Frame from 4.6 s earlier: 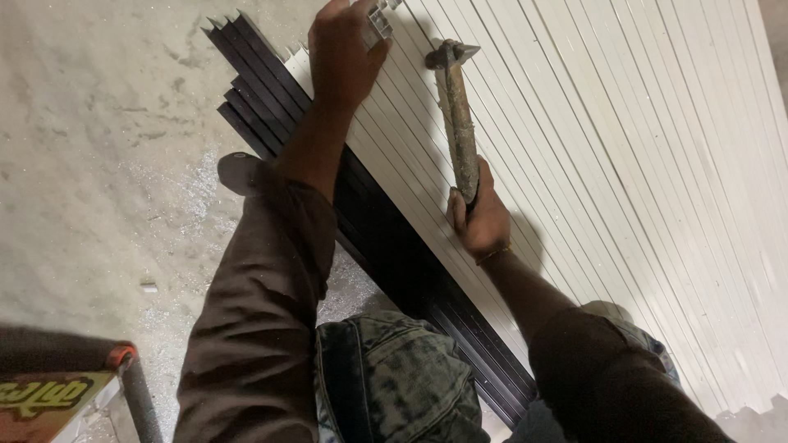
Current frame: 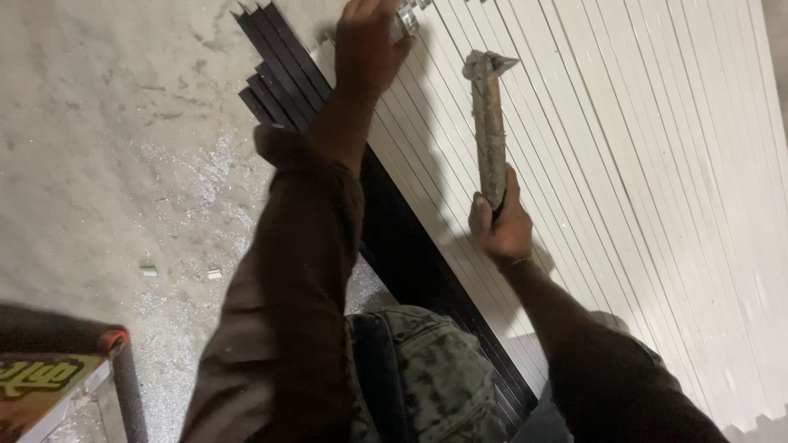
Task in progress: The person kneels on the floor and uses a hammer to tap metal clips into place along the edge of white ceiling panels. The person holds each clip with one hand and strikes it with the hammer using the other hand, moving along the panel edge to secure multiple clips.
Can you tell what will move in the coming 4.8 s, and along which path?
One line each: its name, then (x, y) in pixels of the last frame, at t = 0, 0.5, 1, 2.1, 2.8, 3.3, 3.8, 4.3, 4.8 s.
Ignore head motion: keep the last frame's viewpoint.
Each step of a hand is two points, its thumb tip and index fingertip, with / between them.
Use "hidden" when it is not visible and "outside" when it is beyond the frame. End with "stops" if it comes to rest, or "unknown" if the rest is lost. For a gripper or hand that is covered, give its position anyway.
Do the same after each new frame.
hammer with worn wooden handle: (489, 128) (495, 127) (495, 128) (492, 130) (470, 81) (574, 90) (563, 47) (555, 91) (552, 96)
small silver metal clip: hidden (420, 16) (424, 6) hidden hidden (424, 5) (426, 0) (420, 62) (420, 64)
right hand: (482, 199)/(513, 167) (487, 199)/(520, 167) (486, 195)/(518, 165) (483, 199)/(514, 166) (469, 157)/(502, 110) (542, 170)/(568, 144) (553, 126)/(571, 111) (537, 143)/(551, 134) (534, 148)/(553, 144)

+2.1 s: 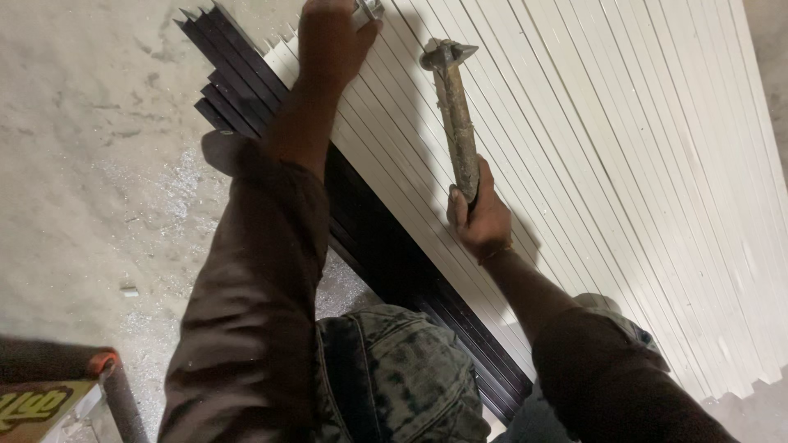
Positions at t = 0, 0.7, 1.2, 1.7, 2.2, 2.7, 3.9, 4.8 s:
hammer with worn wooden handle: (458, 121) (423, 74) (538, 71) (527, 25) (523, 72) (521, 77) (518, 40) (515, 43)
small silver metal clip: hidden hidden outside outside (377, 55) (377, 57) (387, 34) (387, 41)
right hand: (456, 192)/(484, 156) (432, 153)/(460, 101) (513, 157)/(537, 128) (522, 110)/(541, 92) (508, 128)/(522, 118) (505, 134)/(525, 128) (506, 117)/(524, 108) (508, 117)/(525, 110)

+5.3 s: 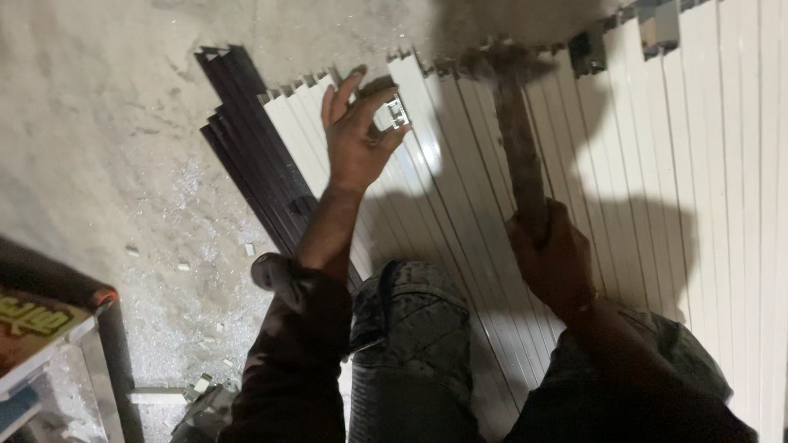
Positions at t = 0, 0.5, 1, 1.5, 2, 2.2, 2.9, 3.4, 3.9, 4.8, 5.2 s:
hammer with worn wooden handle: (520, 141) (468, 181) (537, 178) (554, 161) (551, 156) (547, 153) (480, 140) (479, 127) (575, 151) (543, 161) (523, 161)
small silver metal clip: (395, 113) (401, 110) (397, 119) (391, 69) (394, 69) (393, 66) (394, 66) (395, 63) (397, 61) (406, 60) (405, 60)
left hand: (412, 129)/(396, 91) (403, 129)/(399, 90) (411, 133)/(401, 99) (408, 88)/(381, 44) (413, 94)/(377, 30) (408, 88)/(387, 38) (405, 85)/(387, 40) (406, 86)/(386, 39) (406, 85)/(382, 36) (418, 83)/(412, 27) (418, 80)/(413, 30)
right hand: (511, 220)/(535, 203) (488, 228)/(507, 203) (523, 247)/(552, 225) (533, 238)/(556, 220) (532, 237)/(554, 217) (531, 235)/(552, 217) (496, 214)/(520, 181) (500, 203)/(524, 177) (550, 240)/(576, 218) (535, 242)/(560, 216) (525, 239)/(548, 213)

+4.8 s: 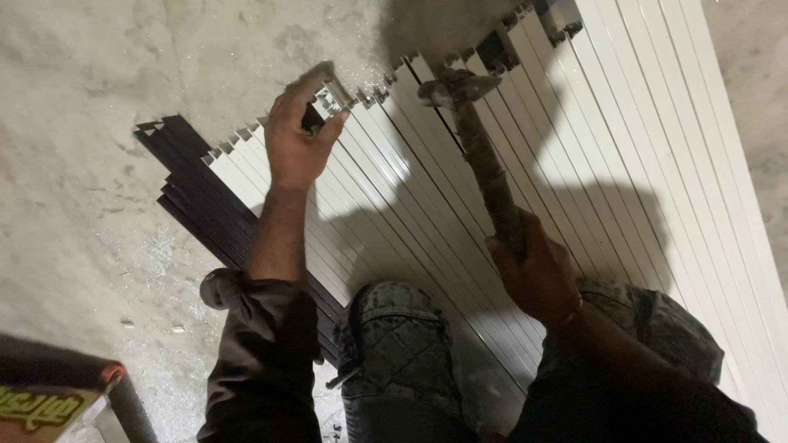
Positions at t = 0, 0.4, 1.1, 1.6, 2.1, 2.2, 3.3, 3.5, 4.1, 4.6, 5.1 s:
hammer with worn wooden handle: (484, 162) (464, 167) (382, 173) (509, 167) (512, 158) (505, 160) (407, 172) (449, 168) (512, 155) (486, 158) (472, 162)
small silver metal clip: (330, 100) (329, 100) (332, 97) (330, 106) (349, 113) (350, 115) (354, 111) (354, 110) (367, 113) stops
left hand: (348, 116)/(325, 70) (348, 114)/(327, 72) (351, 111)/(328, 75) (347, 114)/(322, 72) (370, 126)/(350, 86) (368, 131)/(347, 90) (370, 120)/(345, 84) (366, 123)/(348, 86) (377, 128)/(358, 94) (383, 129)/(363, 91) (383, 127)/(361, 89)
right hand: (493, 241)/(514, 211) (482, 241)/(500, 210) (431, 212)/(441, 182) (509, 247)/(537, 218) (512, 245)/(534, 220) (505, 246)/(529, 218) (458, 221)/(465, 202) (481, 232)/(495, 210) (514, 238)/(535, 213) (498, 242)/(519, 213) (493, 238)/(512, 205)

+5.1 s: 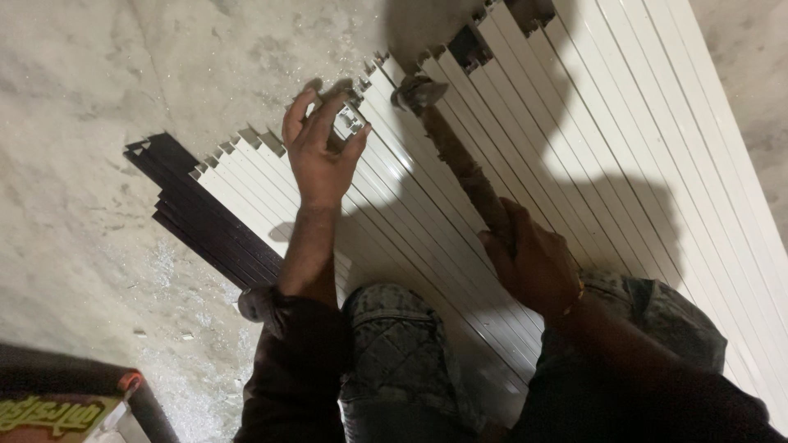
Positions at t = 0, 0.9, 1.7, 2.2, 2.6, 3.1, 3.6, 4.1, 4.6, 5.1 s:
hammer with worn wooden handle: (459, 162) (494, 162) (498, 146) (495, 144) (457, 162) (440, 166) (502, 143) (493, 146) (490, 144) (483, 148)
small silver metal clip: (350, 119) (356, 121) (361, 115) (359, 115) (363, 113) (362, 111) (362, 121) (366, 101) stops
left hand: (370, 132)/(345, 98) (370, 128)/(346, 94) (379, 125)/(356, 92) (379, 125)/(357, 91) (379, 125)/(356, 91) (381, 126)/(357, 91) (376, 127)/(349, 93) (388, 111)/(347, 66) (379, 113)/(350, 79) (378, 113)/(352, 76)
right hand: (483, 237)/(502, 203) (502, 241)/(528, 209) (504, 230)/(524, 198) (503, 226)/(521, 195) (482, 232)/(499, 198) (477, 236)/(494, 204) (506, 228)/(529, 197) (501, 223)/(518, 194) (498, 223)/(517, 192) (494, 225)/(511, 196)

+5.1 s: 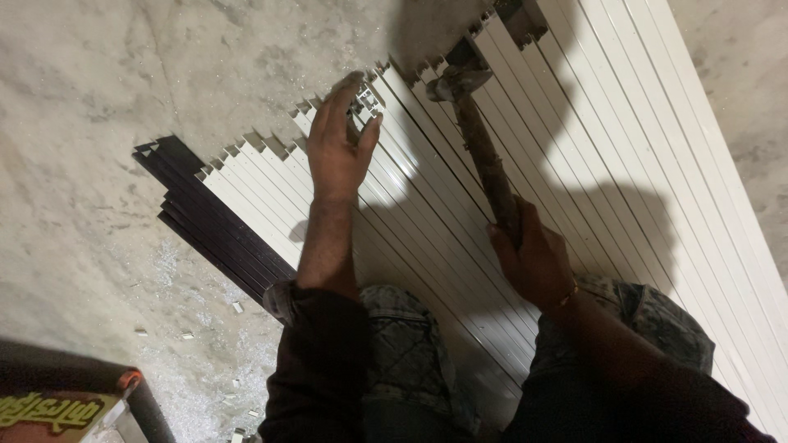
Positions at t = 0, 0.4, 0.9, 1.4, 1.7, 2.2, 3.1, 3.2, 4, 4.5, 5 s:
hammer with worn wooden handle: (483, 154) (446, 160) (463, 149) (512, 129) (504, 130) (493, 136) (474, 140) (494, 139) (499, 130) (492, 134) (455, 144)
small silver metal clip: (368, 102) (369, 99) (370, 101) (363, 97) (374, 87) (371, 86) (373, 90) (375, 89) (382, 81) stops
left hand: (381, 119)/(357, 82) (379, 120)/(356, 83) (382, 116)/(360, 80) (374, 115)/(344, 77) (384, 104)/(360, 64) (384, 103)/(361, 66) (385, 105)/(361, 68) (384, 105)/(363, 72) (400, 100)/(367, 55) (403, 95)/(380, 53) (398, 94)/(379, 53)
right hand: (493, 229)/(510, 201) (477, 226)/(492, 194) (485, 222)/(508, 190) (499, 217)/(522, 192) (495, 218)/(516, 196) (493, 220)/(513, 192) (482, 221)/(509, 185) (490, 227)/(518, 195) (490, 214)/(513, 190) (487, 217)/(509, 187) (479, 215)/(499, 181)

